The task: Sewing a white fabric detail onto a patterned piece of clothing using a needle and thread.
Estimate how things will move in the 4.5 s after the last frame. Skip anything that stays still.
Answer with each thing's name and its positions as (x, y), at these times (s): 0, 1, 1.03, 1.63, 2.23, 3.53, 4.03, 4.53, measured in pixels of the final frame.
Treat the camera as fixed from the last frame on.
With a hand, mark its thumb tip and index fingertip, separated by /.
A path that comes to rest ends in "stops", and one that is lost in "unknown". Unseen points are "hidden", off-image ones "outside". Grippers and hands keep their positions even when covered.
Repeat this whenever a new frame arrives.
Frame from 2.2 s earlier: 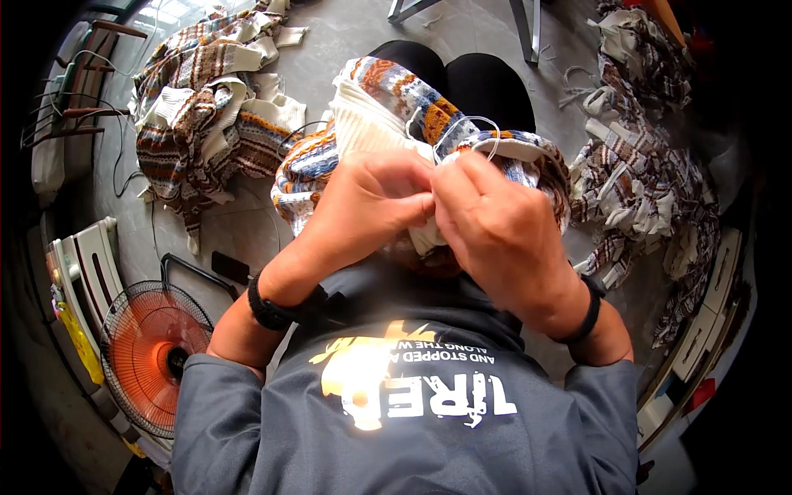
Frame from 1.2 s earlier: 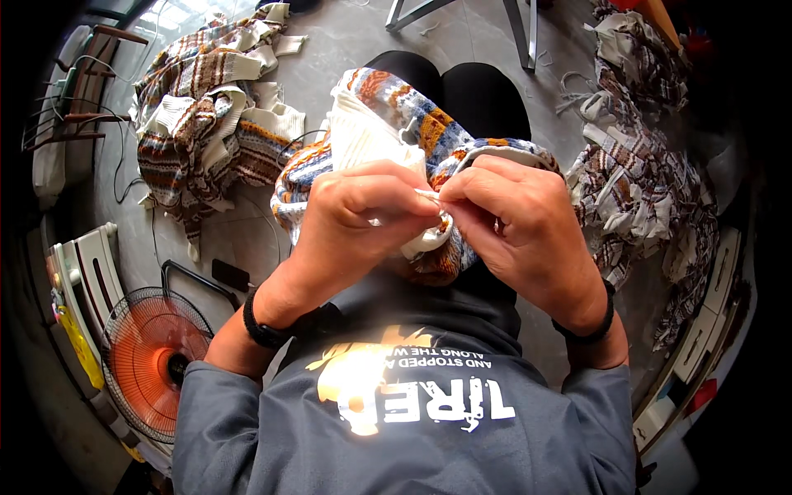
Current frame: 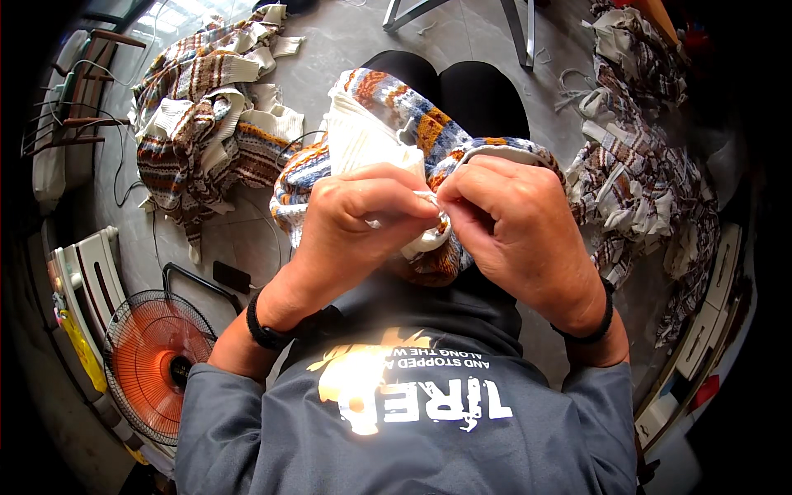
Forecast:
patterned knit sweater with white collar: (421, 163) (417, 160) (417, 160) (416, 158) (396, 152) (425, 224) (425, 217) (378, 151)
sewing needle with white thread: (438, 202) (434, 202) (434, 202) (437, 204) (425, 187) (399, 183) stops
left hand: (427, 222)/(430, 212) (431, 224)/(432, 214) (431, 225)/(433, 214) (427, 226)/(429, 215) (415, 215)/(420, 207) (388, 197)/(390, 190) (388, 204)/(388, 205) (395, 206)/(389, 201)
right hand: (458, 203)/(459, 198) (454, 201)/(456, 194) (455, 201)/(457, 193) (447, 198)/(450, 199) (431, 187)/(433, 182) (400, 190)/(377, 169) (410, 189)/(391, 172) (414, 190)/(397, 170)

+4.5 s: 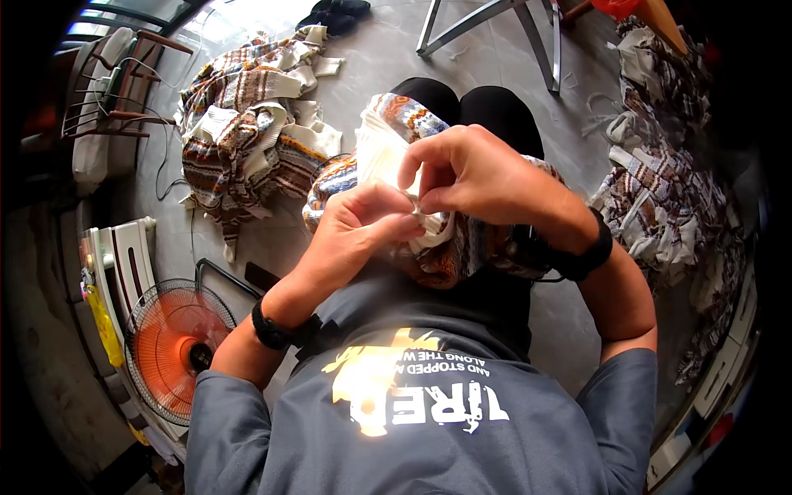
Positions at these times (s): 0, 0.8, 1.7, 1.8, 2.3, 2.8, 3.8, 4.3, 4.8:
patterned knit sweater with white collar: (396, 167) (388, 175) (417, 189) (419, 190) (412, 186) (397, 179) (402, 187) stops
sewing needle with white thread: (417, 198) (412, 201) (405, 150) (434, 86) (450, 173) (412, 213) (438, 211) (422, 230) (433, 227)
left hand: (409, 217)/(404, 212) (407, 230)/(412, 222) (395, 227)/(397, 220) (397, 238)/(399, 228) (396, 238)/(400, 225) (403, 232)/(413, 229) (406, 239)/(417, 233) (406, 231)/(423, 231) (410, 229)/(427, 225)
right hand: (427, 204)/(412, 185) (418, 212)/(405, 197) (410, 88)/(406, 104) (452, 28)/(438, 36) (459, 188)/(446, 155) (419, 237)/(403, 189) (446, 224)/(435, 210) (444, 236)/(433, 232) (451, 226)/(445, 224)

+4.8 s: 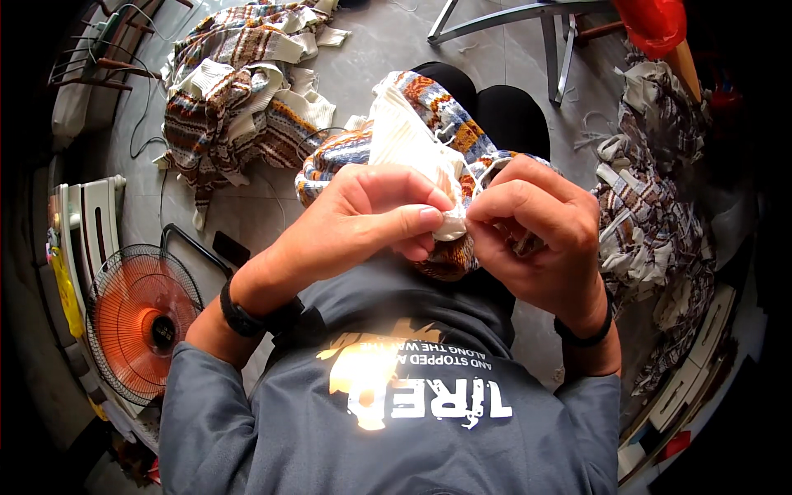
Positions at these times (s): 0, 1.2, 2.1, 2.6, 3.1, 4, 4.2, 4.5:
patterned knit sweater with white collar: (427, 167) (431, 168) (433, 170) (455, 171) (470, 162) (476, 166) (478, 158) (463, 162)
sewing needle with white thread: (463, 215) (483, 173) (454, 153) (458, 33) (443, 17) (499, 99) (508, 117) (520, 142)
left hand: (437, 214)/(449, 212) (441, 241)/(443, 230) (453, 267)/(444, 257) (479, 268)/(466, 258) (499, 228)/(479, 244) (518, 251)/(504, 259) (510, 219)/(510, 221) (508, 185)/(511, 191)
right hand: (478, 218)/(480, 214) (480, 202)/(489, 177) (466, 150)/(481, 155) (472, 40)/(487, 50) (459, 20)/(462, 23) (444, 21)/outside (486, 25)/(488, 11) (529, 197)/(533, 175)

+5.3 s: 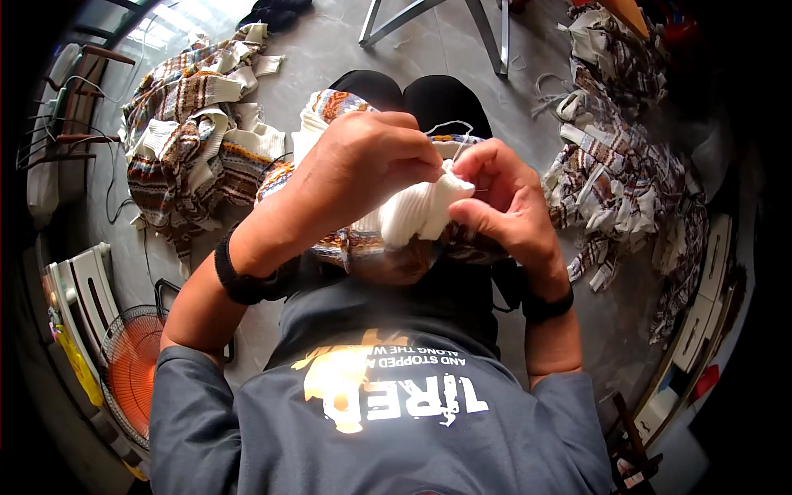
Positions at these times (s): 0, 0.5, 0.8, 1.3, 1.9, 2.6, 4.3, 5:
patterned knit sweater with white collar: (402, 204) (395, 181) (402, 186) (400, 183) (399, 184) (400, 185) (406, 186) (379, 178)
sewing needle with white thread: (443, 167) (414, 160) (397, 145) (386, 142) (375, 142) (446, 189) hidden (455, 194)
left hand: (425, 172)/(429, 165) (393, 160)/(408, 189) (373, 138)/(367, 185) (362, 135)/(355, 178) (350, 139)/(345, 178) (424, 205)/(426, 188) (336, 260)/(358, 237) (356, 175)/(376, 146)
right hand: (453, 198)/(455, 182) (424, 201)/(419, 186) (418, 208)/(420, 200) (421, 215)/(423, 208) (418, 215)/(425, 210) (444, 216)/(453, 204) unknown

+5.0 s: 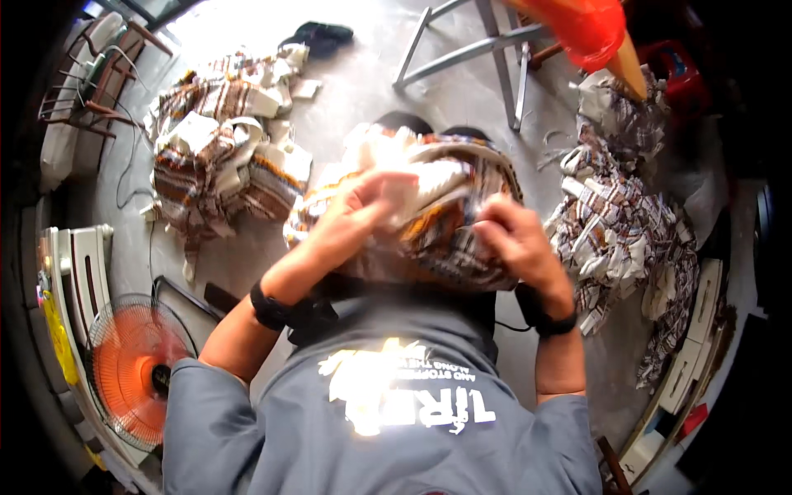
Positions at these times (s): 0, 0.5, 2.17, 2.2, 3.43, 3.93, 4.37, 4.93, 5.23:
sewing needle with white thread: (475, 225) (699, 380) (413, 257) (413, 257) (399, 256) (703, 409) (591, 348) (404, 251) (402, 255)
left hand: (397, 198)/(415, 177) (381, 241)/(396, 201) (396, 254)/(411, 221) (397, 255)/(411, 221) (402, 255)/(413, 228) (390, 248)/(399, 228) (388, 242)/(397, 225) (380, 248)/(386, 234) (386, 252)/(399, 224)
right hand: (474, 218)/(481, 221) (715, 378)/(713, 367) (433, 263)/(425, 256) (432, 263)/(425, 256) (413, 266)/(410, 258) unknown

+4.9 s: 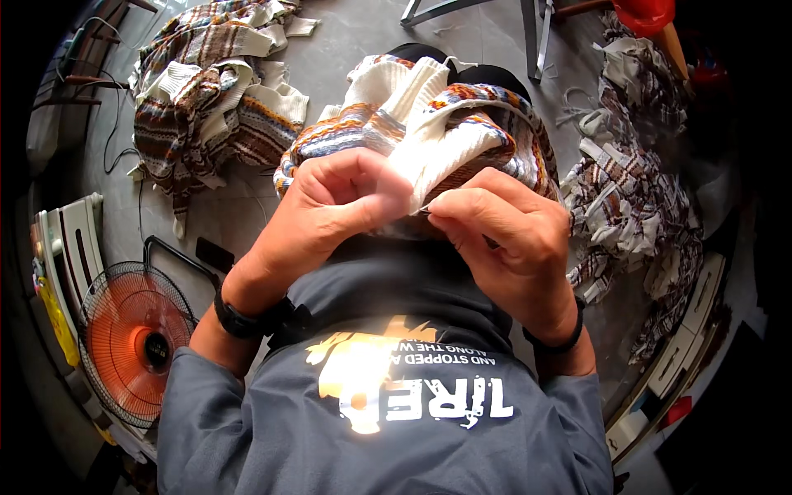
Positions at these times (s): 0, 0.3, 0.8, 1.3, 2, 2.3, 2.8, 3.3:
sewing needle with white thread: (424, 210) (421, 216) (421, 219) (421, 221) (698, 357) (587, 308) (425, 210) (422, 213)
left hand: (392, 205)/(400, 188) (400, 212)/(417, 175) (400, 212)/(417, 174) (403, 216)/(419, 180) (397, 201)/(407, 183) stops

